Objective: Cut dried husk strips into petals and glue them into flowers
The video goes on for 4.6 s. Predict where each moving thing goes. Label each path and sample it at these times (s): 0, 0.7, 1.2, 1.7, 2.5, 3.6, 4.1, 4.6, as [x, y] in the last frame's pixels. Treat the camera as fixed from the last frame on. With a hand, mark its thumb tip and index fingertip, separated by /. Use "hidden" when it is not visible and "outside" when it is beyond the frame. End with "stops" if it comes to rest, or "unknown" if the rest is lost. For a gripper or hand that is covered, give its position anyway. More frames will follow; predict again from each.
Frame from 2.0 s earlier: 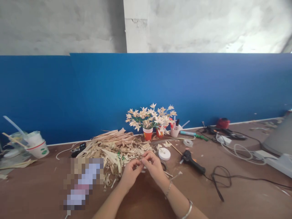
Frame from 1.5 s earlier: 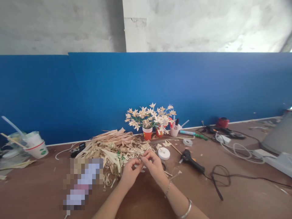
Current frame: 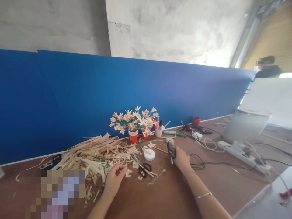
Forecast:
black hot glue gun: [172, 151] [134, 171] [132, 173] stops
right hand: [175, 155]/[174, 152] [139, 175]/[137, 172] [138, 176]/[138, 175] stops

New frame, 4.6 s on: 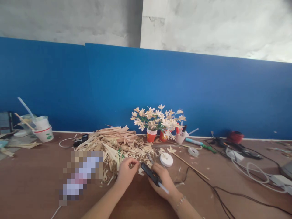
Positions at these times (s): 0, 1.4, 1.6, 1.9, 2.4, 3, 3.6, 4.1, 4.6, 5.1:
black hot glue gun: [150, 173] hidden [189, 168] stops
left hand: [137, 163]/[138, 167] [136, 160]/[136, 162] [137, 160]/[137, 162] [136, 159]/[136, 161] [135, 158]/[135, 160] [135, 159]/[135, 161] [140, 163]/[139, 165] [143, 165]/[141, 168] stops

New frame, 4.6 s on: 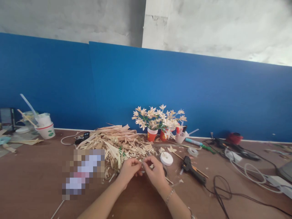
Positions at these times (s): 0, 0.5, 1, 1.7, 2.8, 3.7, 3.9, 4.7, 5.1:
black hot glue gun: [192, 168] [192, 168] [192, 168] [192, 168] [192, 168] [192, 168] [192, 168] [196, 160] [172, 163]
left hand: [143, 163]/[142, 166] [144, 164]/[142, 167] [144, 166]/[142, 168] [145, 166]/[143, 165] [146, 170]/[145, 170] [146, 167]/[144, 169] [145, 167]/[143, 169] [143, 163]/[142, 166] [138, 161]/[139, 164]
right hand: [146, 164]/[144, 164] [146, 164]/[144, 164] [148, 160]/[144, 158] [147, 159]/[147, 163] [147, 159]/[148, 165] [148, 159]/[148, 164] [156, 157]/[155, 160] [197, 165]/[199, 163] [168, 164]/[168, 164]

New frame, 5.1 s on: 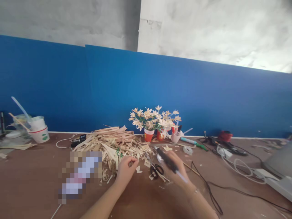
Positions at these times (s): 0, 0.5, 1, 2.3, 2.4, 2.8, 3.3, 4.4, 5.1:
black hot glue gun: [167, 161] [147, 169] [147, 169] [148, 168] [149, 167] [151, 174] [183, 166] [186, 168] [186, 168]
right hand: [164, 162]/[165, 163] [150, 173]/[151, 173] [150, 173]/[150, 173] [151, 172]/[151, 172] [152, 171]/[151, 171] [158, 177]/[156, 174] [189, 175]/[188, 168] [140, 158]/[134, 156] [138, 158]/[137, 159]

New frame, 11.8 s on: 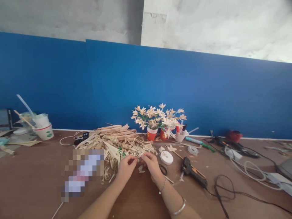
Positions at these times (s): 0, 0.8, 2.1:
black hot glue gun: [192, 170] [186, 166] [147, 167]
right hand: [141, 156]/[142, 160] [193, 172]/[190, 163] [150, 170]/[150, 169]

